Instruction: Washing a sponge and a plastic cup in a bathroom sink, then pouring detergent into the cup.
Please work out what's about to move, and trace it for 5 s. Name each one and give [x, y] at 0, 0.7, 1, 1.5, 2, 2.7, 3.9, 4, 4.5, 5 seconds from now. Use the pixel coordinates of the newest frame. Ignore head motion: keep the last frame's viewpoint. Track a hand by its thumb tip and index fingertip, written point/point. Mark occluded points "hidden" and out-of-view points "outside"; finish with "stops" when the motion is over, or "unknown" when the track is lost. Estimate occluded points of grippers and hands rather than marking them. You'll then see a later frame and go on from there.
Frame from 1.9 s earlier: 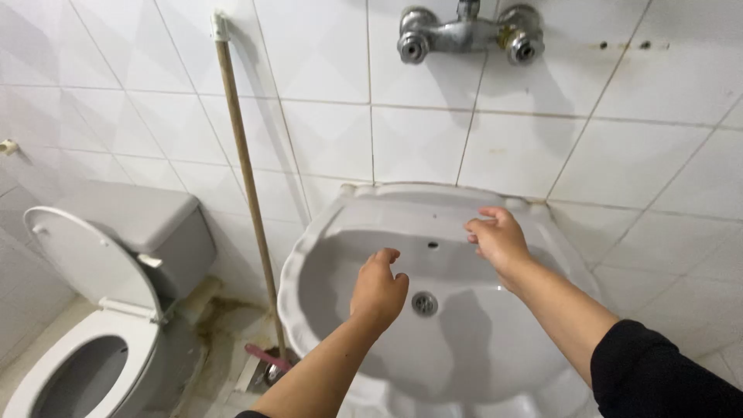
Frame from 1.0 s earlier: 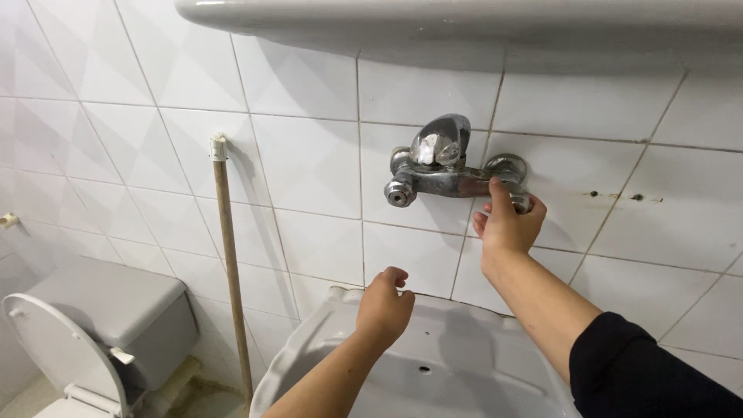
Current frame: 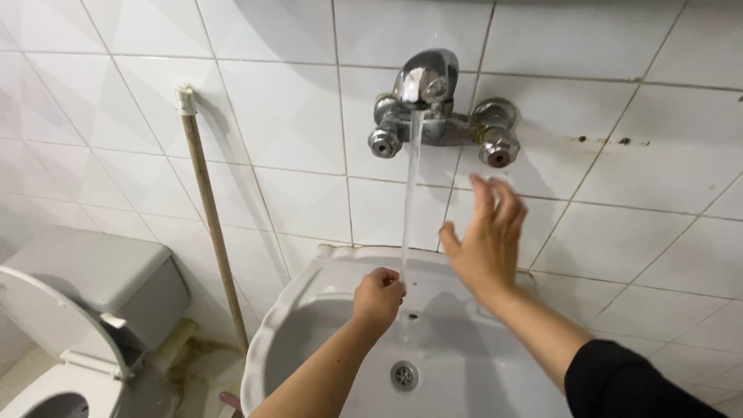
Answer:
left hand: [399, 285]/[399, 283] [390, 331]/[390, 330] [389, 331]/[392, 332] [387, 311]/[393, 316] [380, 280]/[398, 284] [381, 289]/[394, 287] [373, 299]/[384, 306] [382, 293]/[396, 303] [376, 275]/[400, 277] [399, 316]/[420, 323]
right hand: [449, 222]/[476, 177] [435, 320]/[429, 315] [440, 316]/[432, 313] [416, 304]/[405, 311] [414, 285]/[400, 285] [399, 294]/[384, 292] [405, 301]/[395, 301] [402, 296]/[391, 297] [410, 287]/[396, 280] [423, 334]/[411, 326]

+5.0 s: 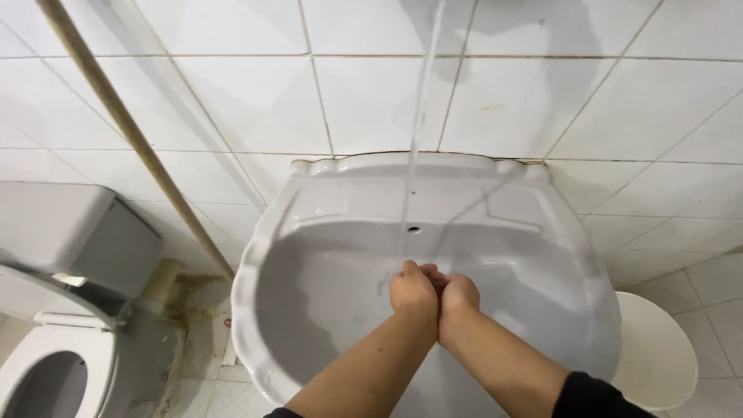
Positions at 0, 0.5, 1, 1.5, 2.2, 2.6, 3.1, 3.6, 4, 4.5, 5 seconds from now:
left hand: [411, 264]/[437, 268] [497, 159]/[479, 151] [431, 271]/[433, 285] [393, 214]/[416, 217] [366, 224]/[390, 218] [339, 288]/[358, 293] [457, 339]/[466, 349] [387, 238]/[399, 241] [403, 231]/[406, 238] [399, 306]/[399, 297] [442, 319]/[448, 314]
right hand: [443, 282]/[428, 276] [547, 145]/[530, 140] [498, 242]/[489, 244] [423, 218]/[407, 218] [400, 229]/[384, 224] [358, 297]/[350, 309] [466, 345]/[472, 358] [412, 231]/[400, 239] [428, 220]/[417, 232] [466, 293]/[477, 292] [497, 354]/[492, 333]

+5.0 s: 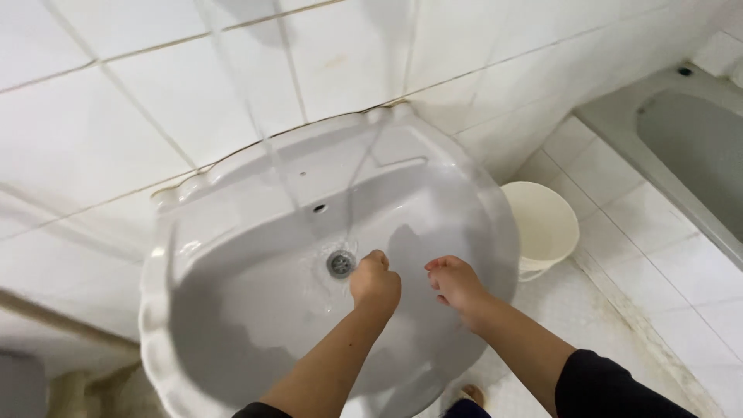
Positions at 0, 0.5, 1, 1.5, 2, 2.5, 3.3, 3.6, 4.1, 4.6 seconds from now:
left hand: [383, 281]/[386, 274] [505, 258]/[478, 227] [714, 327]/[676, 284] outside outside outside outside outside outside outside
right hand: [437, 286]/[427, 271] [564, 279]/[560, 273] outside outside outside outside outside unknown

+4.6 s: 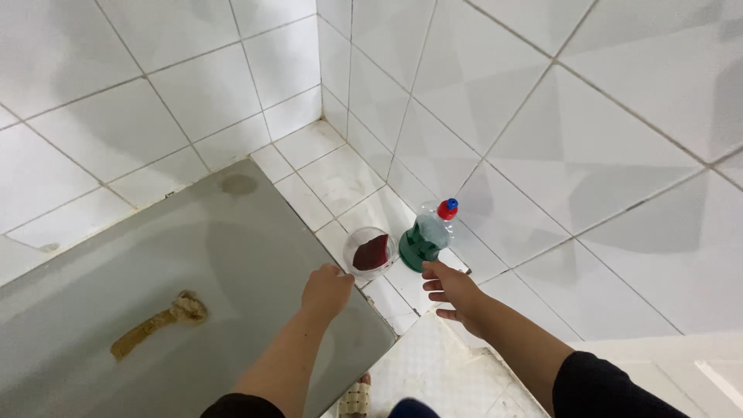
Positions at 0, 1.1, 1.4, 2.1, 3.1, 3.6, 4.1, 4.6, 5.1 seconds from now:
clear plastic cup: [369, 253] [371, 223] [369, 223] [363, 209] [310, 306] outside outside outside hidden
red scouring sponge: [371, 252] [371, 220] [369, 220] [362, 205] [307, 304] outside outside outside hidden
left hand: [347, 277]/[336, 272] [358, 229]/[342, 219] [355, 229]/[345, 218] [346, 216]/[333, 219] [327, 330]/[317, 346] outside outside outside unknown
right hand: [427, 264]/[422, 279] [388, 221]/[390, 227] [387, 223]/[384, 225] [384, 201]/[382, 196] [321, 284]/[303, 268] outside outside outside unknown

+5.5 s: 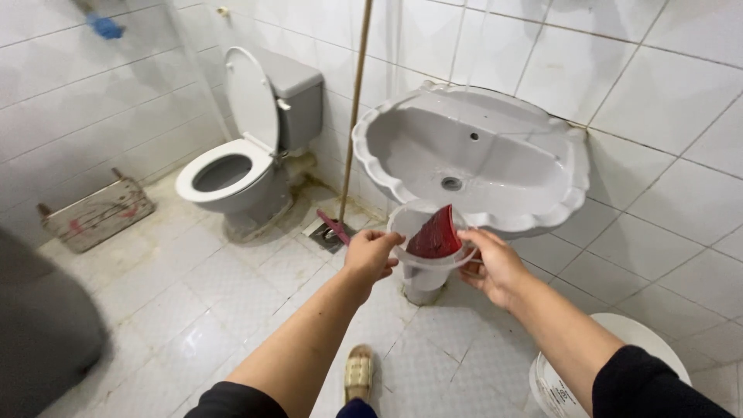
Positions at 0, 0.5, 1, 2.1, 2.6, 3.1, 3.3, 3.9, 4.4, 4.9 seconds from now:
clear plastic cup: [431, 238] [438, 137] [447, 115] [444, 108] [447, 113] [453, 115] [452, 113] [456, 110] [460, 117] [435, 129]
red scouring sponge: [434, 236] [443, 135] [452, 113] [445, 106] [449, 106] [450, 104] [448, 105] [455, 116] [462, 136] [450, 110]
left hand: [400, 239]/[391, 240] [407, 130]/[401, 136] [426, 105]/[419, 117] [432, 109]/[426, 109] [435, 113]/[429, 111] [437, 115]/[431, 113] [438, 112]/[433, 111] [441, 110]/[437, 106] [444, 117]/[443, 113] [421, 130]/[416, 127]
right hand: [463, 234]/[460, 237] [459, 134]/[460, 143] [465, 114]/[468, 127] [456, 103]/[464, 106] [451, 104]/[456, 108] [461, 94]/[456, 90] [460, 97]/[450, 96] [448, 101]/[445, 115] [444, 129]/[441, 139] [444, 94]/[445, 109]

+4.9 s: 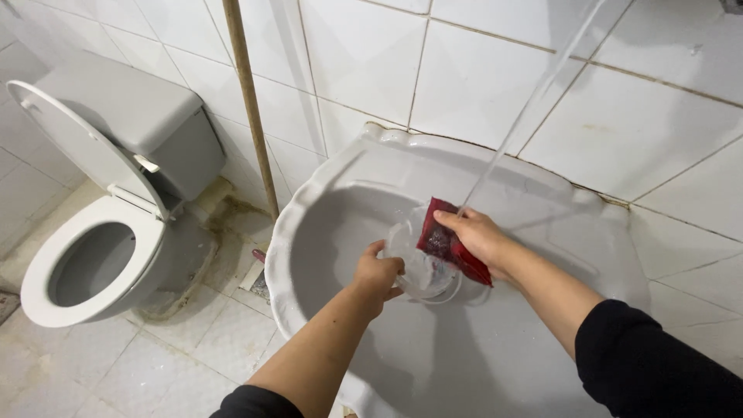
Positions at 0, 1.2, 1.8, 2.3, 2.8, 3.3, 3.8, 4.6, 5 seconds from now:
clear plastic cup: [425, 258] [453, 249] [463, 262] [456, 248] [425, 253] [375, 224] [360, 227] [384, 143] [385, 147]
red scouring sponge: [452, 242] [456, 234] [459, 249] [461, 243] [485, 237] [484, 250] [474, 255] [456, 244] [461, 243]
left hand: [402, 271]/[389, 243] [432, 251]/[417, 226] [439, 262]/[425, 237] [433, 255]/[421, 228] [406, 269]/[404, 244] [380, 268]/[384, 250] [387, 255]/[370, 235] [362, 142]/[349, 158] [367, 132]/[354, 154]
right hand: [438, 214]/[439, 226] [441, 208]/[444, 214] [446, 202]/[445, 230] [453, 208]/[451, 227] [488, 199]/[484, 212] [482, 215]/[479, 225] [474, 219]/[468, 233] [457, 201]/[440, 227] [465, 191]/[447, 225]

